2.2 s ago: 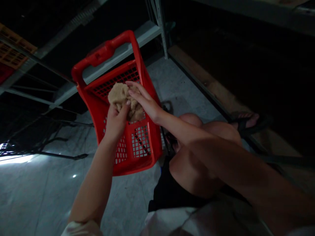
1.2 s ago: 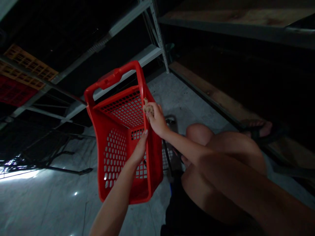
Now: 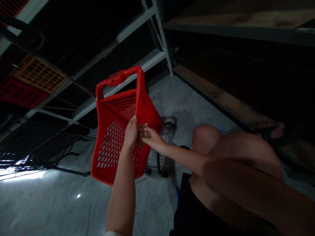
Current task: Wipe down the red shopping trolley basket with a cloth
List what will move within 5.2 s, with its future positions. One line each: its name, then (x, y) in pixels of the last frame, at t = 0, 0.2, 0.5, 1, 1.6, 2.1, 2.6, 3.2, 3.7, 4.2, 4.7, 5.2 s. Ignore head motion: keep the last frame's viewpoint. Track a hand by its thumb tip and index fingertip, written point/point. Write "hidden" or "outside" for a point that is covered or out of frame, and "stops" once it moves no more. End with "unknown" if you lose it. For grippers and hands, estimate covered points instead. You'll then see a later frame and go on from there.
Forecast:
red shopping trolley: (127, 129) (126, 128) (133, 127) (137, 120) (138, 120) (130, 125) (133, 124) (131, 114) (140, 101) (149, 91) (150, 82) (160, 82)
beige cloth: (142, 134) (148, 119) (161, 96) (163, 130) (163, 80) (160, 106) (166, 85) (161, 73) (174, 82) (193, 39) (177, 70) (204, 52)
right hand: (141, 139)/(141, 132) (141, 119)/(144, 116) (157, 96)/(156, 92) (164, 124)/(167, 122) (158, 99)/(149, 93) (156, 115)/(148, 116) (165, 100)/(158, 93) (162, 76)/(154, 74) (175, 78)/(168, 81) (188, 42)/(185, 42) (182, 73)/(168, 69) (210, 37)/(200, 43)

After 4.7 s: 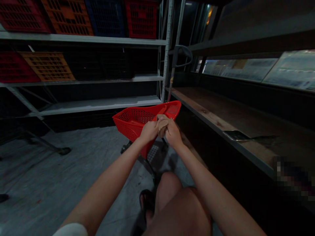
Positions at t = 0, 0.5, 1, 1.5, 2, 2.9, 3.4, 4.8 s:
red shopping trolley: (143, 123) (150, 127) (149, 128) (147, 129) (130, 129) (112, 135) (111, 133) hidden
beige cloth: (163, 124) (181, 121) (155, 128) (178, 117) (114, 128) (125, 128) (127, 133) (111, 129)
right hand: (165, 127)/(158, 121) (185, 116)/(180, 116) (156, 130)/(154, 123) (178, 123)/(173, 117) (117, 133)/(114, 128) (132, 132)/(127, 127) (134, 135)/(127, 131) (116, 137)/(108, 124)

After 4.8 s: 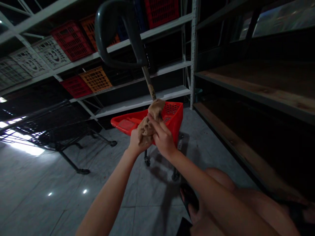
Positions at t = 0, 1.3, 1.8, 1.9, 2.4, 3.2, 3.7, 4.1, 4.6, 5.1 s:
red shopping trolley: hidden (158, 132) (156, 134) (153, 134) (151, 133) (150, 134) (148, 130) (146, 127) (147, 124) (152, 125)
beige cloth: (150, 121) (172, 131) (167, 136) (164, 139) (183, 137) (161, 142) (165, 146) (162, 152) (167, 143) (150, 156)
right hand: (155, 129)/(147, 117) (178, 132)/(168, 126) (170, 138)/(165, 134) (169, 140)/(164, 135) (189, 135)/(185, 133) (165, 141)/(164, 139) (169, 144)/(169, 143) (167, 148)/(164, 148) (168, 140)/(167, 140) (154, 152)/(152, 151)

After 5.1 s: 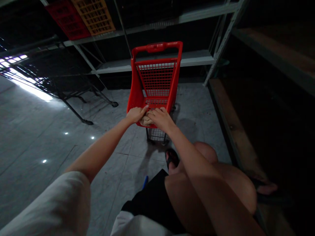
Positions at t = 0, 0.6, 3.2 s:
red shopping trolley: (155, 90) (164, 85) (127, 102)
beige cloth: (146, 120) (172, 112) (169, 115)
left hand: (146, 112)/(146, 109) (171, 103)/(167, 106) (166, 116)/(158, 116)
right hand: (150, 118)/(148, 116) (178, 109)/(175, 107) (166, 114)/(166, 112)

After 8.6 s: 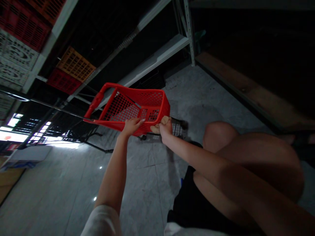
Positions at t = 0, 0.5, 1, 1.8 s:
red shopping trolley: (134, 110) (137, 113) (140, 115) (141, 122)
left hand: (144, 120)/(142, 124) (160, 108)/(159, 110) (157, 109)/(152, 116) (161, 114)/(156, 122)

